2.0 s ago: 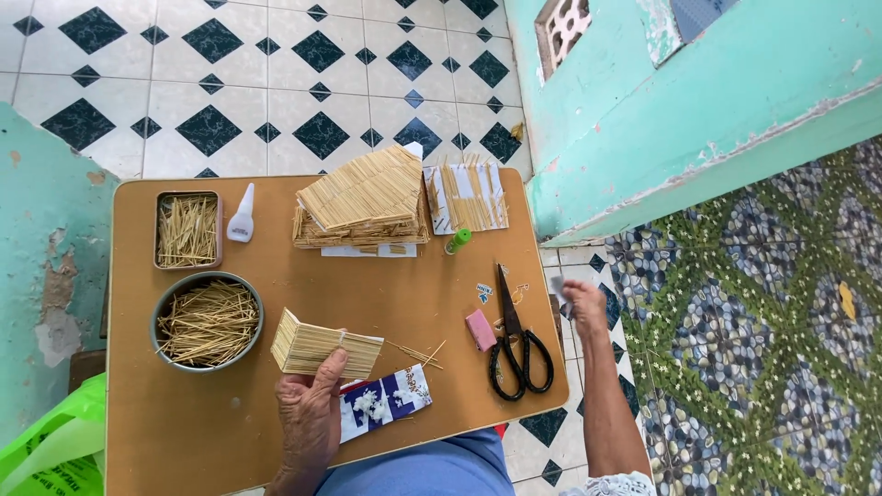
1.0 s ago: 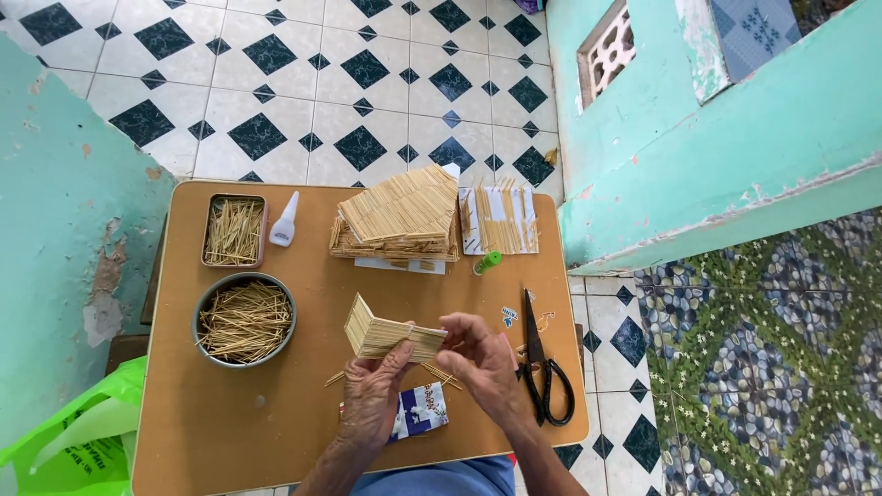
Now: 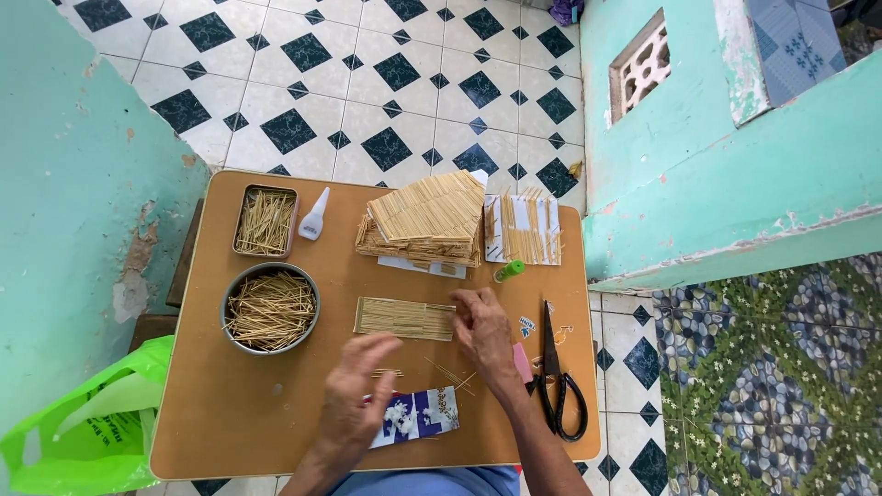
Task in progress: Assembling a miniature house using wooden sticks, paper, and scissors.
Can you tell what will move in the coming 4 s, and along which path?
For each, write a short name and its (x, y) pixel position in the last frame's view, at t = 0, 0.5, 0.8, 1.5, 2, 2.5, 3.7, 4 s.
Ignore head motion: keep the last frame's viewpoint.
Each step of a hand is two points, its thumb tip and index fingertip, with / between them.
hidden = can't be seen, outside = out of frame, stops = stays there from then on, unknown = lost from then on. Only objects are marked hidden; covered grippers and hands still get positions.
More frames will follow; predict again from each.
left hand: (393, 374)/(398, 340) (420, 369)/(420, 316) (421, 355)/(421, 313) (401, 339)/(413, 321) (334, 382)/(358, 372) (323, 386)/(352, 373) (331, 387)/(350, 364) (332, 385)/(352, 363)
right hand: (454, 318)/(454, 296) (441, 336)/(429, 305) (449, 324)/(434, 303) (472, 332)/(453, 327) (562, 330)/(565, 320) (581, 335)/(585, 325) (435, 336)/(440, 297) (438, 337)/(446, 309)

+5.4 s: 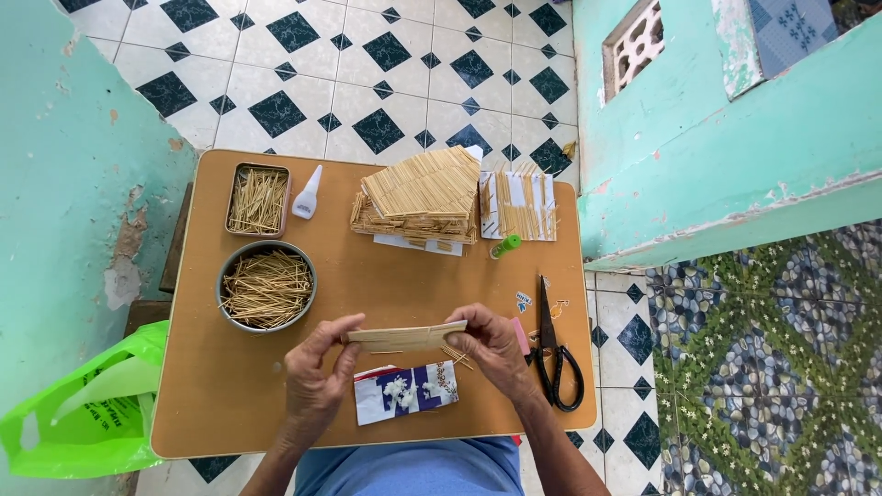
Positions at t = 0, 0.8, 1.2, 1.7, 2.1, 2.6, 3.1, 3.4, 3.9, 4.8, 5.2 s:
paper-backed wooden stick strip: (404, 336) (408, 344) (417, 325) (420, 320) (422, 322) (421, 325) (422, 319) (422, 318) (419, 315) (423, 319) (417, 311)
left hand: (357, 344)/(357, 316) (367, 342)/(367, 314) (369, 332)/(364, 309) (365, 325)/(366, 305) (366, 328)/(364, 308) (371, 325)/(369, 306) (366, 318)/(370, 299) (366, 321)/(369, 298) (365, 316)/(367, 293) (383, 321)/(387, 322) (374, 314)/(384, 313)
right hand: (451, 336)/(447, 326) (449, 345)/(439, 327) (464, 322)/(460, 302) (465, 316)/(464, 296) (466, 317)/(466, 298) (464, 324)/(467, 311) (472, 316)/(466, 308) (469, 320)/(465, 305) (462, 327)/(463, 304) (466, 308)/(461, 305) (465, 308)/(458, 309)

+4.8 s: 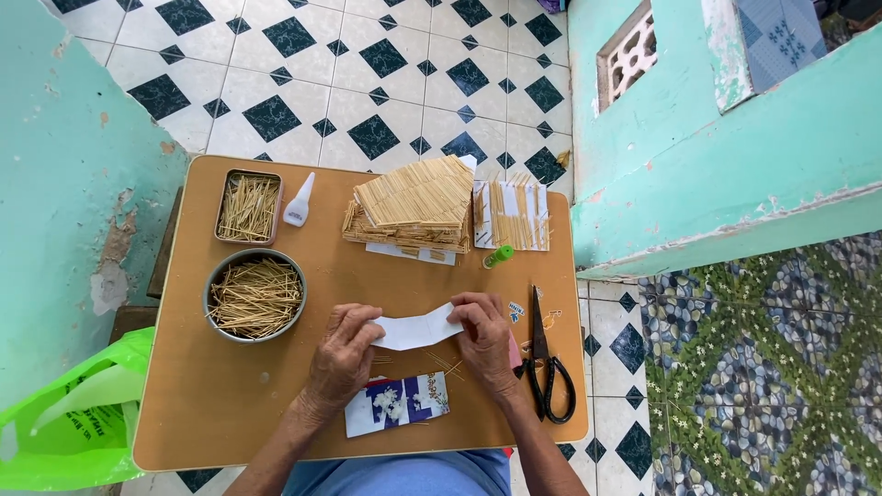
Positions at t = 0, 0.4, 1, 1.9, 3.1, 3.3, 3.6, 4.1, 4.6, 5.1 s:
paper-backed wooden stick strip: (415, 331) (410, 321) (407, 317) (407, 315) (401, 297) (408, 297) (433, 295) (408, 311) (403, 312) (394, 316)
left hand: (374, 331)/(378, 332) (365, 324)/(376, 323) (358, 335)/(376, 314) (418, 335)/(417, 321) (389, 335)/(397, 307) (382, 314)/(389, 297) (388, 302)/(390, 295) (365, 306)/(377, 297) (376, 313)/(371, 288) (423, 339)/(421, 293)
right hand: (458, 318)/(454, 315) (458, 318)/(450, 319) (458, 325)/(444, 315) (443, 327)/(445, 316) (438, 310)/(436, 310) (443, 308)/(444, 300) (480, 294)/(483, 286) (460, 314)/(475, 287) (450, 320)/(461, 292) (450, 320)/(451, 294)

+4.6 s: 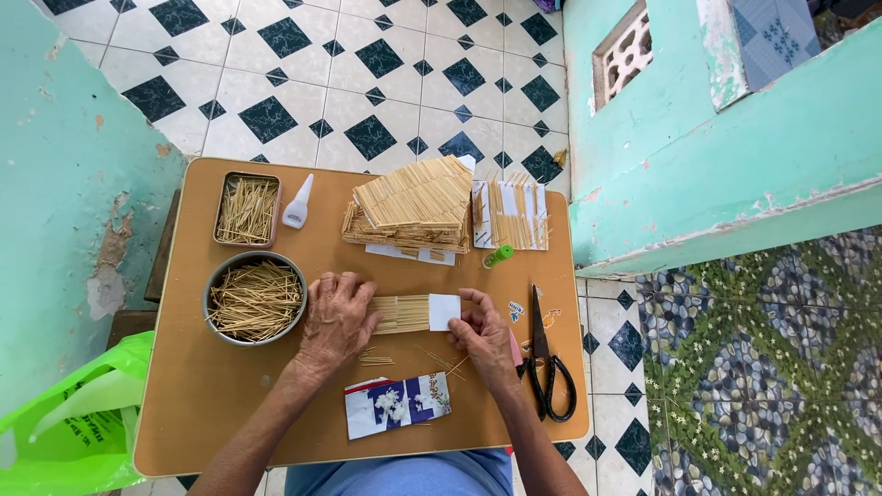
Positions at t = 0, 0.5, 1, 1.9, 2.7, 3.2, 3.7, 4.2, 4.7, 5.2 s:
paper-backed wooden stick strip: (405, 313) (396, 317) (394, 328) (401, 333) (384, 316) (386, 323) stops
left hand: (378, 314)/(372, 289) (426, 340)/(423, 294) (420, 309)/(423, 306) (414, 332)/(417, 325) (404, 335)/(415, 332) (410, 337)/(422, 339) (404, 340)/(421, 347) (416, 346)/(429, 342) (414, 345)/(424, 341) (409, 341)/(419, 341)
right hand: (452, 320)/(462, 293) (452, 320)/(453, 294) (455, 324)/(459, 294) (446, 332)/(449, 313) (453, 343)/(452, 311) (454, 345)/(450, 312) (449, 347)/(445, 309) (441, 350)/(449, 318) (435, 350)/(437, 349) (437, 347)/(436, 346)

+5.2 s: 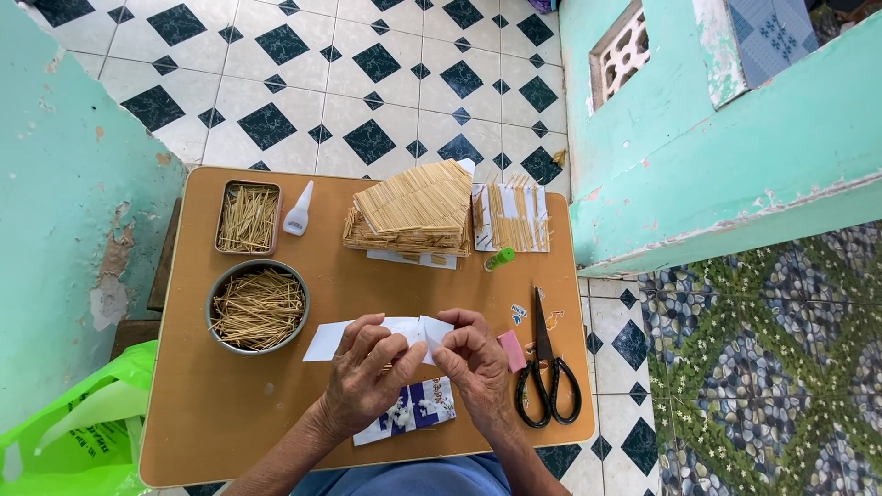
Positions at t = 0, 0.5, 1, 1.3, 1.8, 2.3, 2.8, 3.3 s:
paper-backed wooden stick strip: (387, 333) (392, 332) (407, 335) (419, 343) (418, 348) (415, 340) (421, 344) (434, 351)
right hand: (439, 352)/(439, 351) (453, 348)/(442, 348) (474, 334)/(457, 321) (463, 330)/(441, 309) (433, 348)/(428, 341) (457, 364)/(451, 351) (470, 382)/(469, 379) (490, 389)/(487, 378)

